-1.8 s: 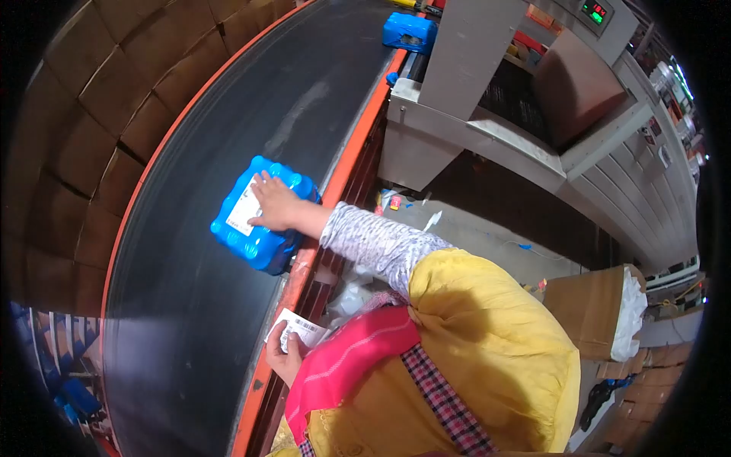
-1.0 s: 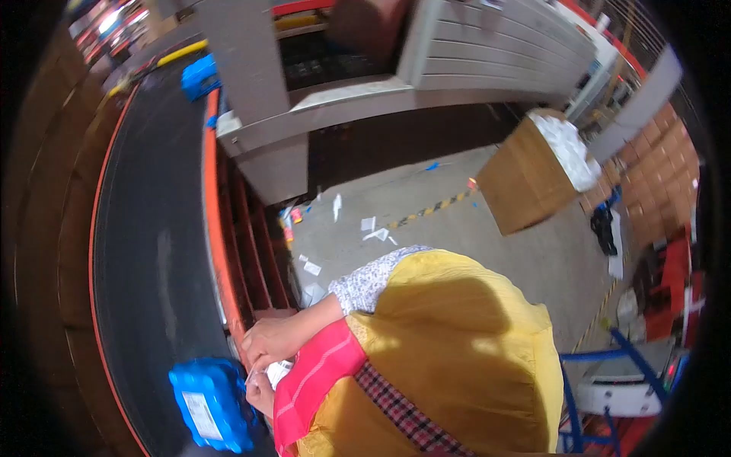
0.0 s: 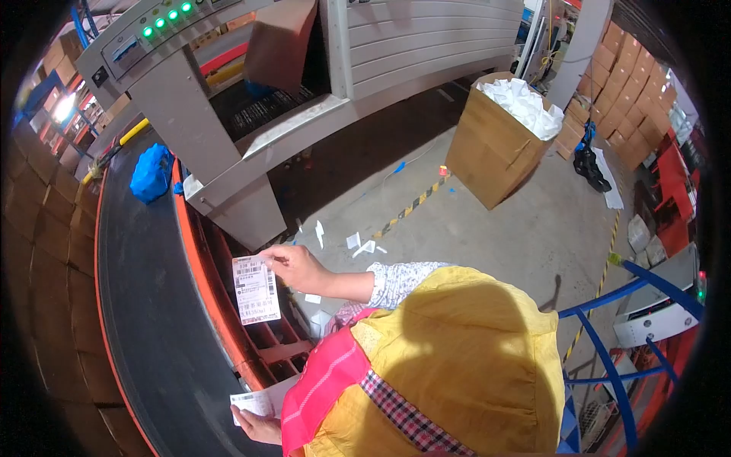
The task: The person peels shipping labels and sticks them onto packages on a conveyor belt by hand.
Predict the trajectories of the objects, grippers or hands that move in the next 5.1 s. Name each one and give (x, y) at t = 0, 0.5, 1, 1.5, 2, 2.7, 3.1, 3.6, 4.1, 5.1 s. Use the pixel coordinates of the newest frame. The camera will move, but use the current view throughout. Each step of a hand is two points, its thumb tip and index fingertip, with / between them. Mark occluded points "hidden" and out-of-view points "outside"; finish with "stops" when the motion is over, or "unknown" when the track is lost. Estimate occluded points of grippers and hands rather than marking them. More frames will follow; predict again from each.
stack of white shipping labels: (256, 404) (263, 382) (258, 391) (252, 397) (257, 404) (268, 409) (231, 363) (198, 305) (186, 243) (172, 231)
white shipping label: (256, 288) (227, 300) (198, 297) (138, 264) (147, 307) (153, 383) stops
left hand: (242, 410)/(231, 406) (265, 391)/(245, 381) (260, 396)/(242, 392) (256, 400)/(241, 400) (259, 408)/(246, 409) (263, 410)/(248, 406) (250, 377)/(239, 377) (207, 310)/(199, 313) (185, 249)/(179, 254) (175, 240)/(178, 239)
right hand: (268, 261)/(261, 257) (246, 275)/(240, 268) (216, 278)/(210, 268) (145, 252)/(141, 239) (158, 316)/(143, 297) (238, 436)/(218, 442) (217, 421)/(208, 433) (159, 299)/(149, 316) (153, 223)/(141, 237) (166, 216)/(163, 217)

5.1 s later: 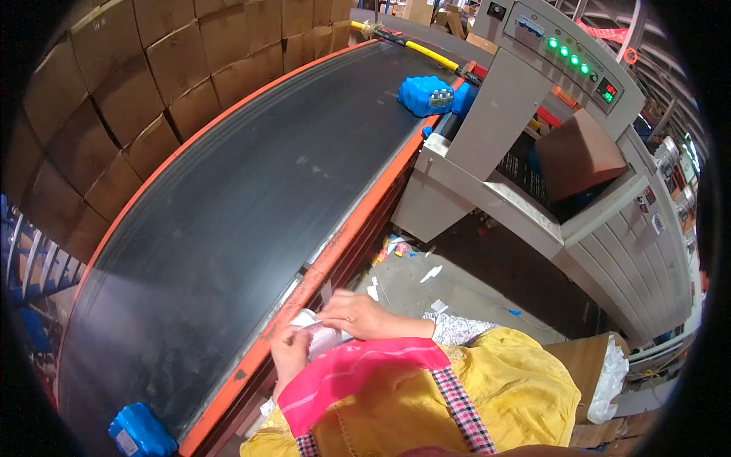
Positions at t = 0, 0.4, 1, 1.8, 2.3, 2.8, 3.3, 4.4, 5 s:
stack of white shipping labels: (314, 332) (254, 298) (277, 321) (300, 311) (300, 305) (300, 307) (297, 308) (305, 299) (335, 302)
white shipping label: hidden (363, 248) (373, 240) (383, 162) (370, 110) (342, 137) (312, 164) stops
left hand: (306, 331)/(310, 331) (236, 310)/(225, 299) (281, 328)/(268, 307) (300, 315)/(295, 301) (301, 308)/(293, 297) (299, 309)/(292, 297) (298, 313)/(294, 299) (301, 306)/(296, 289) (327, 296)/(314, 269)
right hand: (329, 320)/(324, 314) (383, 236)/(377, 229) (395, 229)/(395, 219) (399, 163)/(403, 154) (381, 110)/(387, 104) (332, 137)/(350, 121) (313, 210)/(303, 198) (537, 85)/(543, 71) (337, 295)/(325, 286)

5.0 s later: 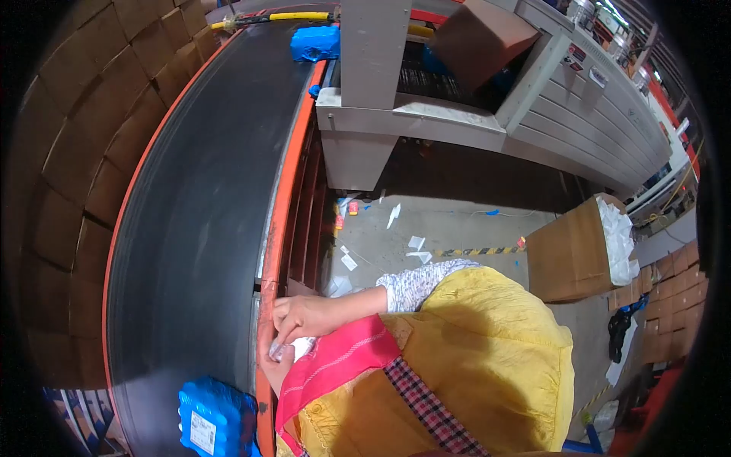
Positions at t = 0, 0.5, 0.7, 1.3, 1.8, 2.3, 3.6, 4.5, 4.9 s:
stack of white shipping labels: (296, 347) (271, 340) (244, 355) (260, 409) (254, 359) (271, 326) (268, 357) (266, 340) (243, 338)
white shipping label: hidden hidden (284, 307) (288, 258) (284, 218) (245, 141) (195, 274) (192, 397) hidden
left hand: (288, 344)/(266, 325) (256, 355)/(261, 345) (229, 374)/(224, 365) (253, 418)/(239, 408) (248, 362)/(229, 354) (273, 331)/(257, 321) (266, 364)/(255, 355) (239, 359)/(254, 348) (224, 352)/(205, 353)
right hand: (292, 345)/(278, 343) (291, 329)/(282, 325) (292, 278)/(283, 275) (307, 233)/(301, 229) (305, 201)/(302, 193) (262, 132)/(265, 123) (221, 293)/(202, 258) (276, 327)/(267, 322) (350, 238)/(343, 231)

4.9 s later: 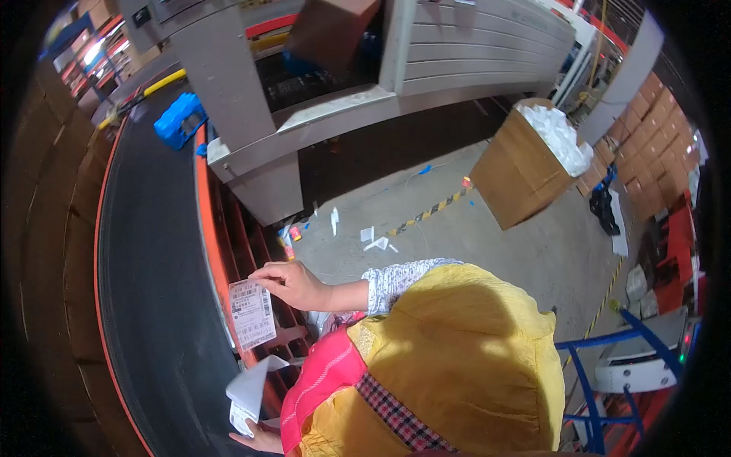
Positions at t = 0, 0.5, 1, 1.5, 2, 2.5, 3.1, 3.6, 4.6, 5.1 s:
stack of white shipping labels: (248, 402) (260, 379) (276, 376) (267, 387) (263, 396) (263, 401) (260, 402) (260, 401) (283, 418) (286, 427)
white shipping label: (251, 313) (351, 297) (251, 316) (175, 296) (144, 277) (116, 252) (71, 294) hidden hidden hidden
left hand: (239, 422)/(226, 429) (250, 380)/(228, 371) (274, 384)/(256, 374) (271, 390)/(254, 385) (265, 399)/(249, 396) (265, 404)/(248, 402) (262, 405)/(248, 404) (262, 404)/(247, 399) (288, 423)/(270, 419) (288, 426)/(257, 433)
right hand: (261, 282)/(253, 278) (295, 262)/(286, 258) (287, 266)/(279, 259) (242, 247)/(237, 239) (215, 234)/(212, 226) (179, 210)/(178, 202) (153, 260)/(140, 238) (201, 384)/(177, 367) unknown

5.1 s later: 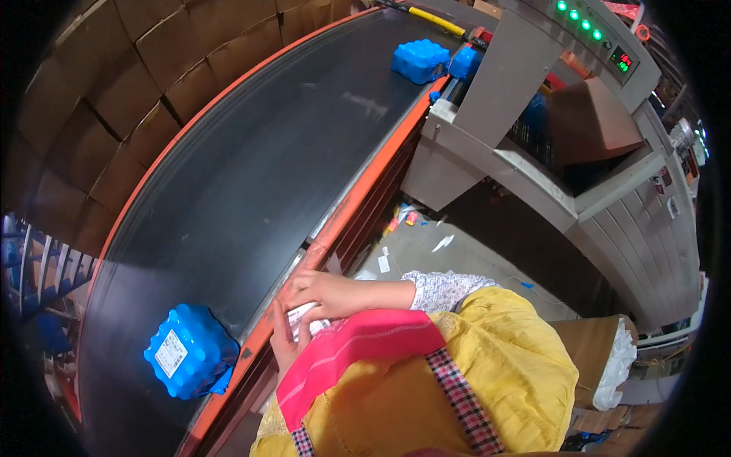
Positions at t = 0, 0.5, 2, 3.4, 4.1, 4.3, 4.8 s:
stack of white shipping labels: (305, 321) (290, 304) (309, 283) (316, 217) (352, 181) (353, 190) (360, 187)
white shipping label: hidden hidden (326, 135) (315, 149) stops
left hand: (303, 321)/(275, 299) (264, 308)/(282, 307) (309, 285)/(301, 273) (305, 234)/(291, 233) (353, 184)/(343, 171) (352, 193)/(348, 183) (360, 188)/(358, 182)
right hand: (306, 320)/(286, 302) (314, 291)/(309, 287) (315, 145)/(326, 123) (402, 130)/(397, 127) (392, 136)/(389, 132) stops

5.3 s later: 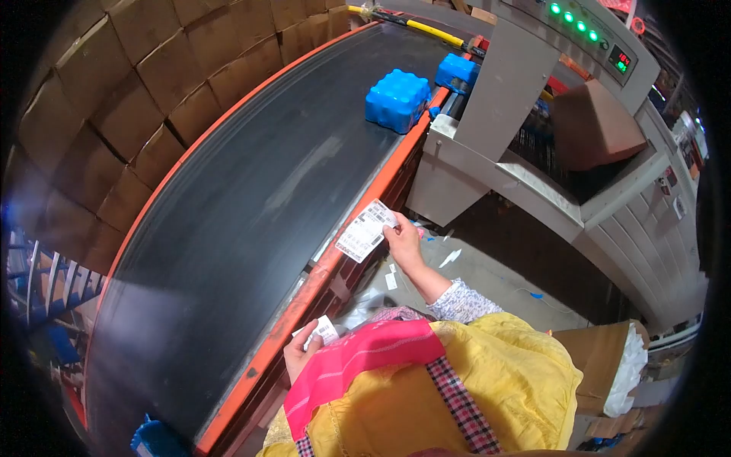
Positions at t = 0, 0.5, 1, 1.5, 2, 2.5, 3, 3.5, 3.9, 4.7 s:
stack of white shipping labels: (318, 334) (317, 333) (317, 321) (315, 332) (304, 342) (317, 346) (270, 331) (279, 323) (319, 298) (325, 297)
white shipping label: (367, 231) (364, 211) (344, 131) (307, 169) (188, 335) stops
white shipping label: hidden hidden hidden hidden hidden hidden (331, 281) (370, 212) (376, 201) (382, 169)
left hand: (318, 338)/(315, 323) (317, 337)/(313, 323) (318, 324)/(313, 312) (318, 335)/(312, 321) (299, 346)/(289, 331) (311, 341)/(312, 330) (247, 352)/(244, 349) (272, 322)/(261, 313) (320, 304)/(308, 286) (324, 300)/(319, 287)
right hand: (384, 227)/(384, 214) (390, 195)/(394, 181) (354, 137)/(364, 115) (283, 221)/(287, 187) (288, 287)/(282, 251) (317, 337)/(310, 330) (345, 260)/(337, 253) (391, 204)/(389, 196) (397, 195)/(396, 188) (396, 167)/(398, 156)

